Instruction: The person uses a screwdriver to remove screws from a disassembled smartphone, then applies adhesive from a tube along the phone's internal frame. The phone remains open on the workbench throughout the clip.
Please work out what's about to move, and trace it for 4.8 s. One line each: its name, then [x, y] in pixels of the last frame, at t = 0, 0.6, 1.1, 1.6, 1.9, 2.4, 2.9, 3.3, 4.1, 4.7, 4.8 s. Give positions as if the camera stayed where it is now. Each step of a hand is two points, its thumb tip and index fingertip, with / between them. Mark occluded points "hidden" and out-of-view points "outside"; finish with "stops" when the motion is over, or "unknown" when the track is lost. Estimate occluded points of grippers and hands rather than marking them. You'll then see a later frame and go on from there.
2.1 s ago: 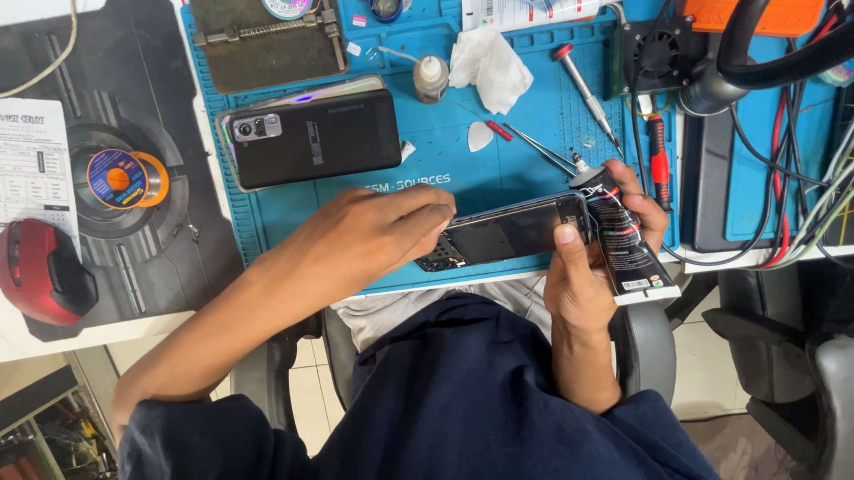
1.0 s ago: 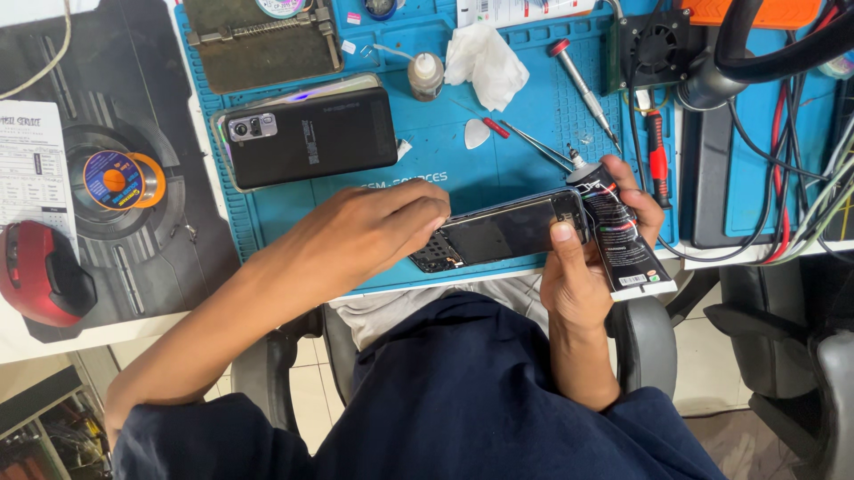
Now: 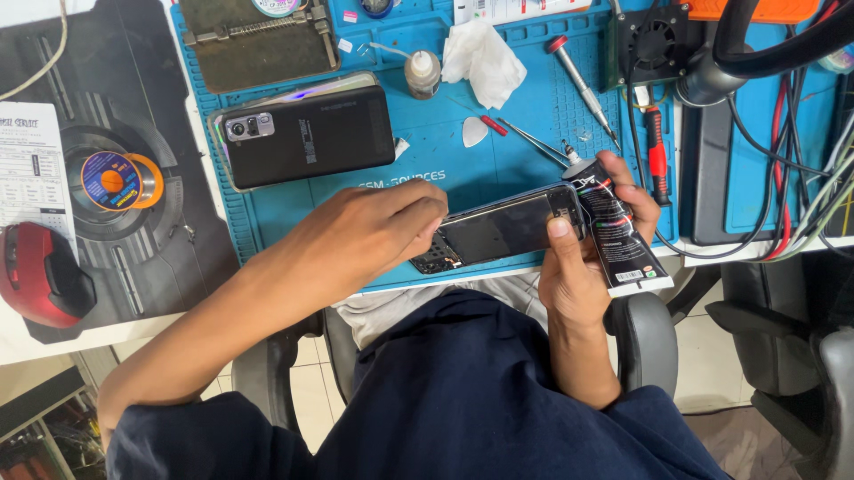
left hand: [438, 238]/[431, 218] [442, 241]/[427, 226] [438, 245]/[422, 225] [424, 240]/[435, 219] [420, 236]/[427, 219] [442, 244]/[433, 211] [427, 237]/[427, 220] [412, 237]/[438, 219] stops

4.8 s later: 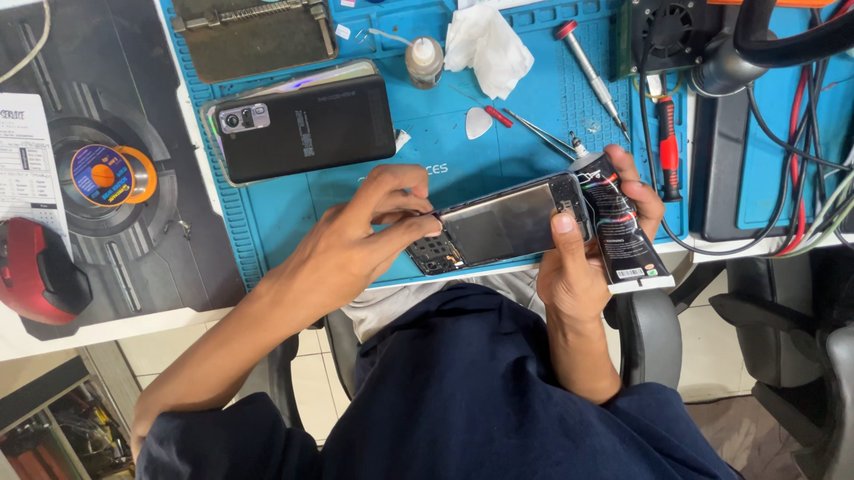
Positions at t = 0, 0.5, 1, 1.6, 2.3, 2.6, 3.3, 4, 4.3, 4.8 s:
disassembled smartphone frame: [498, 225] [498, 225] [499, 225] [498, 224] [500, 224] [498, 224] [488, 226] [469, 184] [462, 183] [461, 179]
black adhesive tube: [618, 225] [620, 225] [621, 225] [619, 223] [620, 223] [621, 224] [621, 217] [577, 291] [549, 281] [543, 274]
left hand: [423, 239]/[434, 224] [428, 241]/[437, 218] [428, 238]/[440, 215] [429, 237]/[432, 219] [432, 220]/[428, 211] [409, 210]/[399, 209] [445, 259]/[421, 176] [441, 216]/[421, 191] [438, 222]/[411, 193] [439, 218]/[412, 188]
right hand: [557, 218]/[624, 192] [557, 218]/[625, 192] [558, 218]/[626, 191] [558, 217]/[627, 190] [558, 215]/[626, 189] [559, 217]/[629, 190] [561, 212]/[631, 176] [521, 282]/[575, 245] [482, 267]/[524, 240] [477, 258]/[518, 233]

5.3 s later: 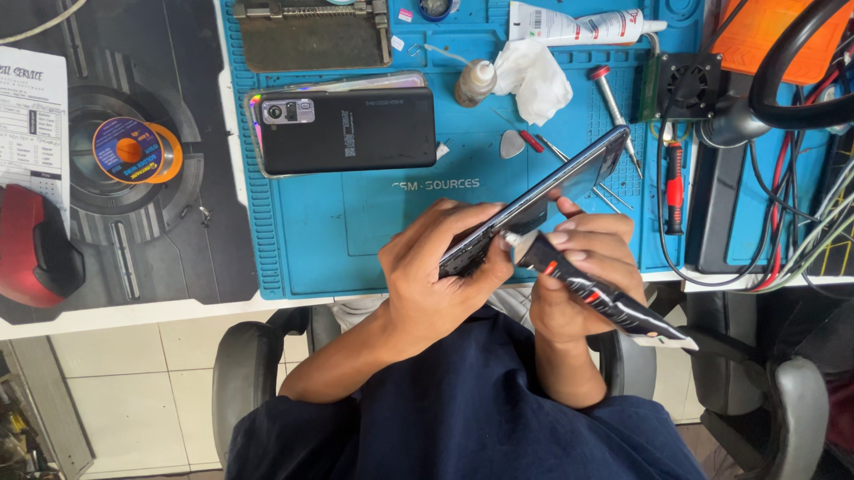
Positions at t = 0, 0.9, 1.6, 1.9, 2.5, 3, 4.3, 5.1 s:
disassembled smartphone frame: [536, 201] [542, 201] [541, 204] [536, 203] [551, 230] [550, 225] [544, 230] [538, 231]
black adhesive tube: [598, 295] [606, 287] [614, 284] [687, 252] [690, 231] [638, 272] [596, 290] [606, 282]
left hand: [509, 232]/[493, 202] [512, 232]/[496, 203] [511, 233]/[497, 205] [495, 227]/[483, 202] [522, 277]/[514, 199] [540, 251]/[522, 171] [539, 256]/[519, 193] [534, 254]/[509, 194]
right hand: [536, 276]/[575, 255] [550, 257]/[587, 251] [562, 257]/[595, 246] [647, 249]/[671, 222] [655, 232]/[659, 209] [589, 247]/[625, 234] [552, 256]/[589, 253] [565, 246]/[600, 245]

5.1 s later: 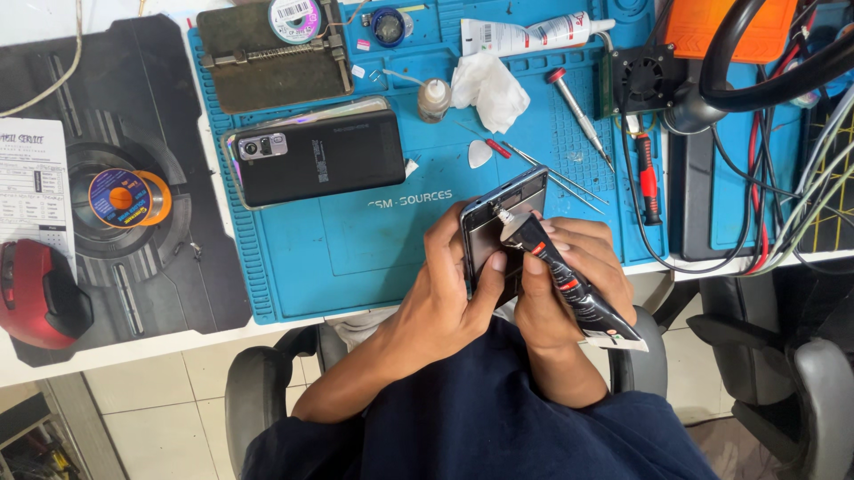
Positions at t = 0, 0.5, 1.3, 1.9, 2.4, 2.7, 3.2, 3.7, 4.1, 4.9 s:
black adhesive tube: [568, 283] [564, 291] [574, 286] [580, 285] [584, 281] [587, 280] [585, 283] [594, 277] stops
right hand: [526, 250]/[559, 246] [517, 254]/[552, 253] [534, 253]/[569, 251] [539, 253]/[575, 248] [548, 251]/[583, 246] [551, 251]/[582, 246] [547, 255]/[580, 249] [557, 248]/[587, 242] stops

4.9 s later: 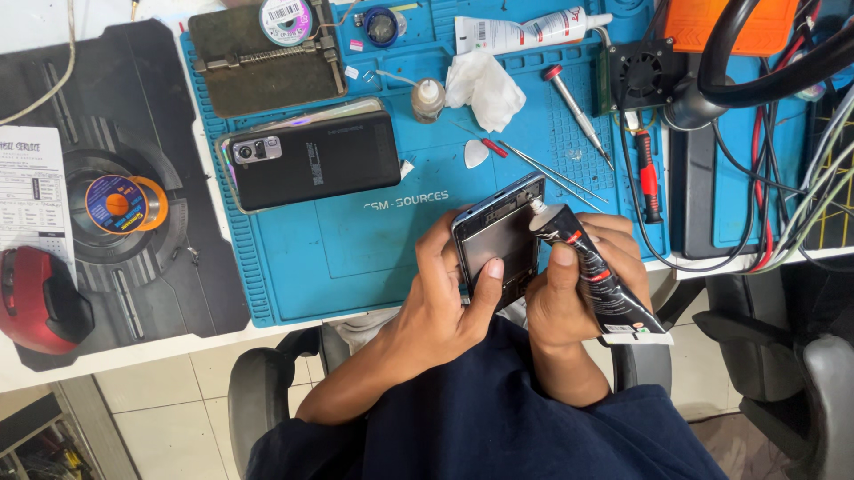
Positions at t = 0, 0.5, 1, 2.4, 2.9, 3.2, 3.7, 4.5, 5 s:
disassembled smartphone frame: [498, 241] [495, 243] [495, 243] [488, 243] [502, 255] [518, 266] [558, 290] [683, 361] [684, 368]
black adhesive tube: [598, 275] [602, 270] [600, 272] [605, 272] [624, 296] [641, 302] [689, 346] outside outside
left hand: [497, 268]/[458, 209] [495, 270]/[454, 210] [494, 270]/[454, 211] [484, 265]/[444, 203] [491, 263]/[458, 195] [504, 272]/[475, 202] [542, 292]/[520, 219] [673, 355]/[686, 283] [678, 362]/[693, 294]
right hand: [560, 245]/[588, 239] [564, 241]/[585, 237] [563, 242]/[586, 236] [569, 239]/[595, 239] [586, 252]/[614, 257] [605, 259]/[634, 265] [656, 295]/[686, 309] [790, 428]/[822, 454] [797, 443]/[827, 469]

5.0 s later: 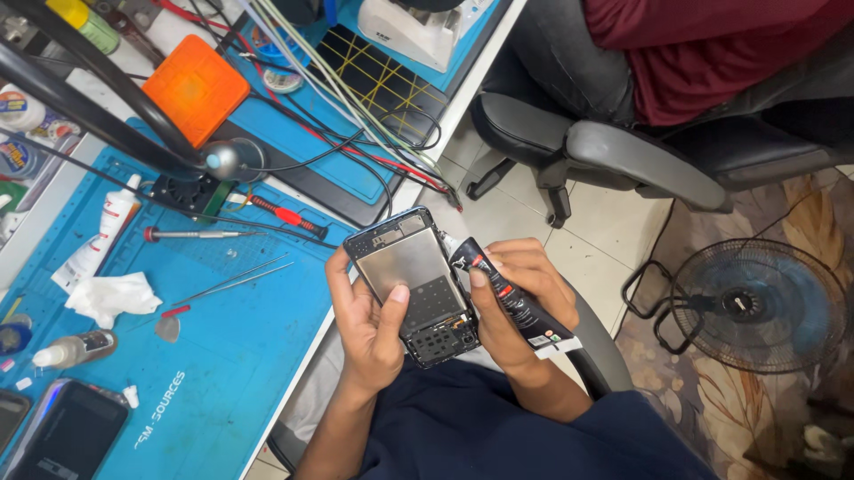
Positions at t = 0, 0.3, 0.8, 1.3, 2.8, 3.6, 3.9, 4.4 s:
disassembled smartphone frame: [412, 285] [399, 289] [376, 283] [363, 277] [342, 276] [333, 272] [330, 270] [325, 276]
black adhesive tube: [511, 297] [499, 310] [476, 307] [462, 303] [451, 308] [450, 313] [450, 317] [492, 311]
left hand: [399, 289]/[360, 239] [384, 292]/[343, 243] [366, 284]/[315, 236] [364, 275]/[304, 231] [343, 278]/[276, 236] [336, 275]/[269, 238] [334, 273]/[265, 237] [328, 279]/[263, 241]
right hand: [470, 269]/[494, 267] [459, 281]/[482, 279] [436, 280]/[457, 277] [421, 276]/[442, 273] [409, 282]/[431, 281] [414, 288]/[428, 286] [411, 291]/[429, 289] [460, 306]/[476, 287]

